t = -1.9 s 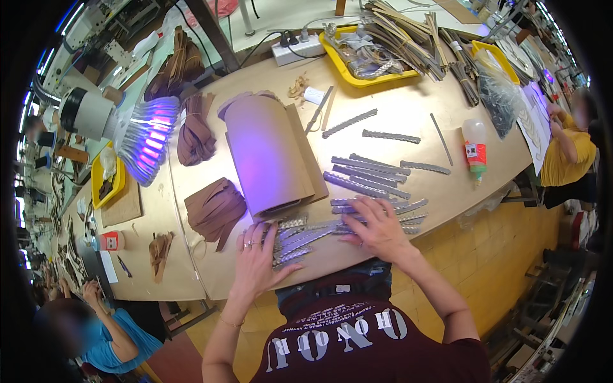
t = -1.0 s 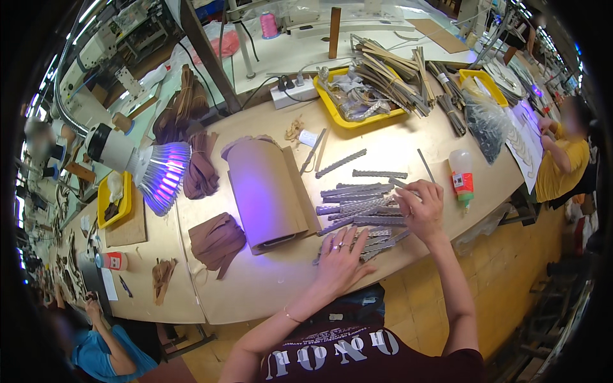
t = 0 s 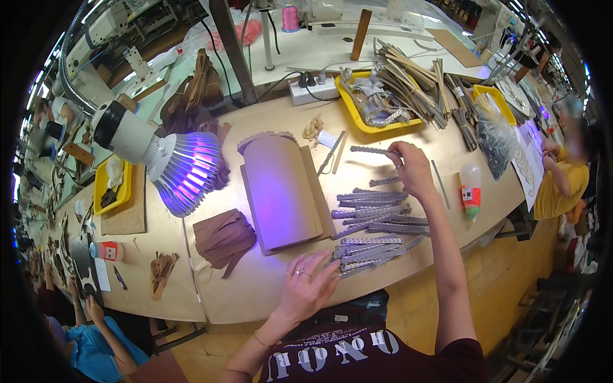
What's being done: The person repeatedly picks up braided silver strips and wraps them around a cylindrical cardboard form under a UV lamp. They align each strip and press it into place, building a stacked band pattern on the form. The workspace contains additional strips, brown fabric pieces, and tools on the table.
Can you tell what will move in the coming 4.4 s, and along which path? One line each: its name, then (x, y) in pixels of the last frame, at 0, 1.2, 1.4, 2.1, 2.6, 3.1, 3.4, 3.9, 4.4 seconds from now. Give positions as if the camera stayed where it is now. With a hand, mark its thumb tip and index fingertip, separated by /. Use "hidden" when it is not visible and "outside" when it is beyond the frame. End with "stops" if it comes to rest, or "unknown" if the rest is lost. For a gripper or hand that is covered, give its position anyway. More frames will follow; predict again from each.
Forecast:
brown fabric strip: hidden hidden hidden (221, 261) (238, 266) (252, 260) (261, 256) (276, 249) (280, 217)
left hand: (335, 279)/(335, 262) (262, 249)/(257, 242) (260, 250)/(254, 246) (222, 256)/(210, 252) (232, 263)/(235, 253) (203, 242)/(195, 236) (261, 256)/(263, 235) (243, 244)/(244, 241) (265, 218)/(262, 210)
right hand: (388, 156)/(392, 151) (300, 236)/(300, 222) (316, 244)/(317, 232) (249, 281)/(246, 259) (242, 264)/(241, 256) (300, 222)/(292, 219) (264, 258)/(257, 249) (303, 245)/(296, 214) (297, 220)/(299, 210)

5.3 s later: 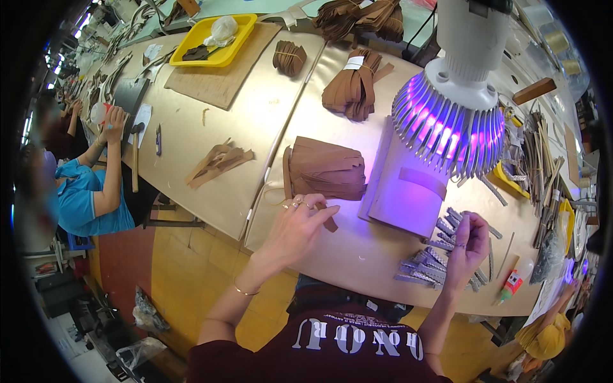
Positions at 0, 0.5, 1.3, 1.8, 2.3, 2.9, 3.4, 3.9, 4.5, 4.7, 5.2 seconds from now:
brown fabric strip: (324, 217) (356, 247) (424, 221) (421, 212) (415, 203) stops
brown fabric strip: (287, 174) (287, 174) (287, 174) (287, 174) (287, 174) (284, 169) (412, 235) (413, 240) hidden hidden hidden
left hand: (320, 220)/(336, 209) (352, 246)/(357, 242) (381, 220)/(388, 215) (378, 189)/(377, 203) (387, 189)/(381, 184) (285, 192)/(279, 181) (383, 260)/(385, 238) (395, 229)/(399, 214) (384, 157)/(380, 145) (390, 162)/(388, 159) (340, 171)/(337, 162)
right hand: (463, 219)/(465, 212) (370, 262)/(385, 242) (450, 218)/(443, 216) (447, 217)/(442, 220) (440, 213)/(449, 207) (428, 236)/(439, 232) (389, 250)/(396, 226) (415, 246)/(433, 213) (449, 177)/(456, 161) (446, 180)/(456, 167) (446, 195)/(453, 187)

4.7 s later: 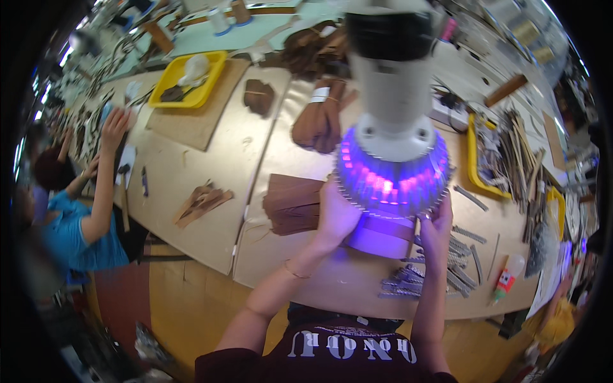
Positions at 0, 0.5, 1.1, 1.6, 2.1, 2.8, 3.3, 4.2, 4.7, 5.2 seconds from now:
brown fabric strip: hidden (304, 191) (326, 247) (417, 174) hidden hidden hidden hidden hidden hidden
brown fabric strip: hidden hidden hidden hidden hidden (305, 186) (413, 184) hidden hidden hidden
brown fabric strip: hidden hidden hidden hidden hidden hidden hidden hidden (299, 180) (370, 246)
left hand: (361, 188)/(359, 186) (315, 202)/(311, 193) (321, 248)/(313, 235) (361, 159)/(360, 152) (357, 176)/(346, 165) (313, 194)/(309, 187) (354, 192)/(354, 183) (335, 184)/(332, 174) (306, 188)/(305, 179) (356, 258)/(360, 226)
right hand: (419, 198)/(428, 184) (416, 215)/(423, 207) (334, 246)/(338, 234) (441, 170)/(437, 173) (424, 178)/(427, 175) (391, 210)/(398, 200) (422, 191)/(420, 194) (438, 178)/(443, 172) (358, 212)/(368, 202) (382, 256)/(386, 232)

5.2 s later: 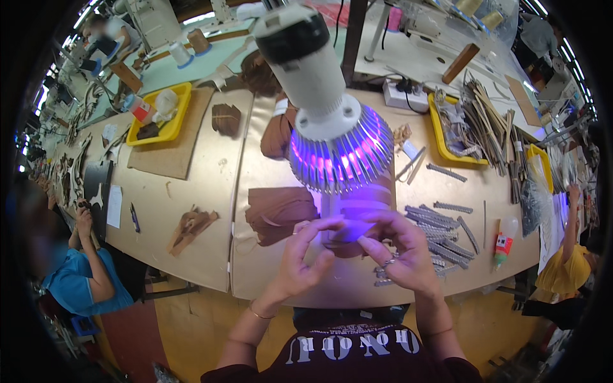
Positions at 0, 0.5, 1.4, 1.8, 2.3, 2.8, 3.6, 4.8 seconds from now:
braided silver strip: (469, 235) (469, 235) (469, 235) (464, 231) (438, 228) (372, 201) hidden hidden
brown fabric strip: (347, 233) (367, 232) (364, 246) stops
left hand: (339, 249)/(337, 219) (341, 230)/(341, 226) (325, 233)/(314, 225) (318, 235)/(310, 227) (316, 257)/(313, 249) (343, 203)/(350, 191) (347, 198)/(345, 189) (342, 202)/(337, 186)
right hand: (363, 241)/(361, 218) (393, 230)/(403, 210) (471, 232)/(479, 226) (465, 238)/(470, 235) (443, 230)/(437, 227) (379, 210)/(377, 182) (386, 200)/(385, 178) (414, 169)/(403, 155)

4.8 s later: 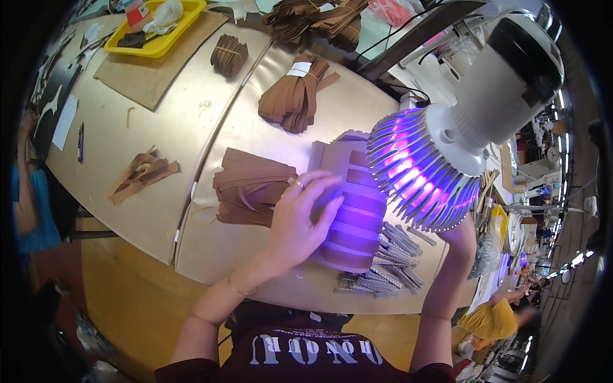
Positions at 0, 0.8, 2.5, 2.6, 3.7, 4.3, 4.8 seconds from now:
left hand: (339, 202)/(339, 183) (343, 190)/(354, 167) (347, 193)/(355, 171) (347, 194)/(355, 172) (339, 187)/(355, 160) (329, 196)/(333, 177) (331, 195)/(338, 176)
right hand: (423, 196)/(417, 179) (378, 153)/(387, 121) (383, 157)/(395, 128) (384, 158)/(395, 129) (375, 160)/(387, 129) (398, 178)/(395, 171) (387, 165)/(388, 170)

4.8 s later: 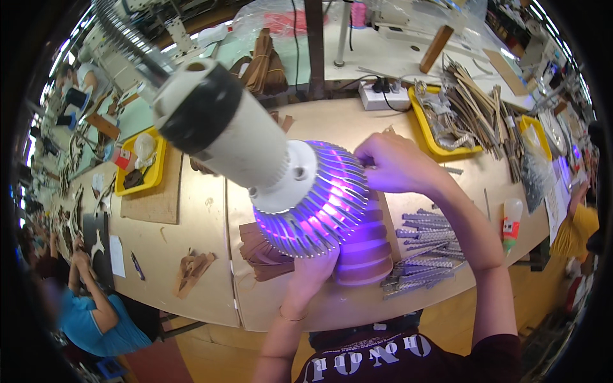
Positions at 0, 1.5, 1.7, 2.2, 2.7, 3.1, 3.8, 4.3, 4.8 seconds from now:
brown fabric strip: hidden hidden hidden (343, 191) (343, 191) (343, 191) (353, 186) (362, 181) (340, 183)
left hand: (332, 222)/(330, 203) (337, 216)/(331, 194) (334, 219)/(326, 197) (325, 220)/(319, 198) (325, 220)/(319, 194) (325, 220)/(320, 194) (314, 208)/(319, 189) (308, 212)/(299, 188) (327, 182)/(288, 164)
right hand: (356, 175)/(365, 175) (365, 181)/(380, 191) (372, 181)/(386, 193) (365, 183)/(379, 197) (362, 184)/(371, 198) (359, 187)/(368, 200) (367, 177)/(362, 188) (384, 194)/(374, 198) (368, 186)/(365, 197)

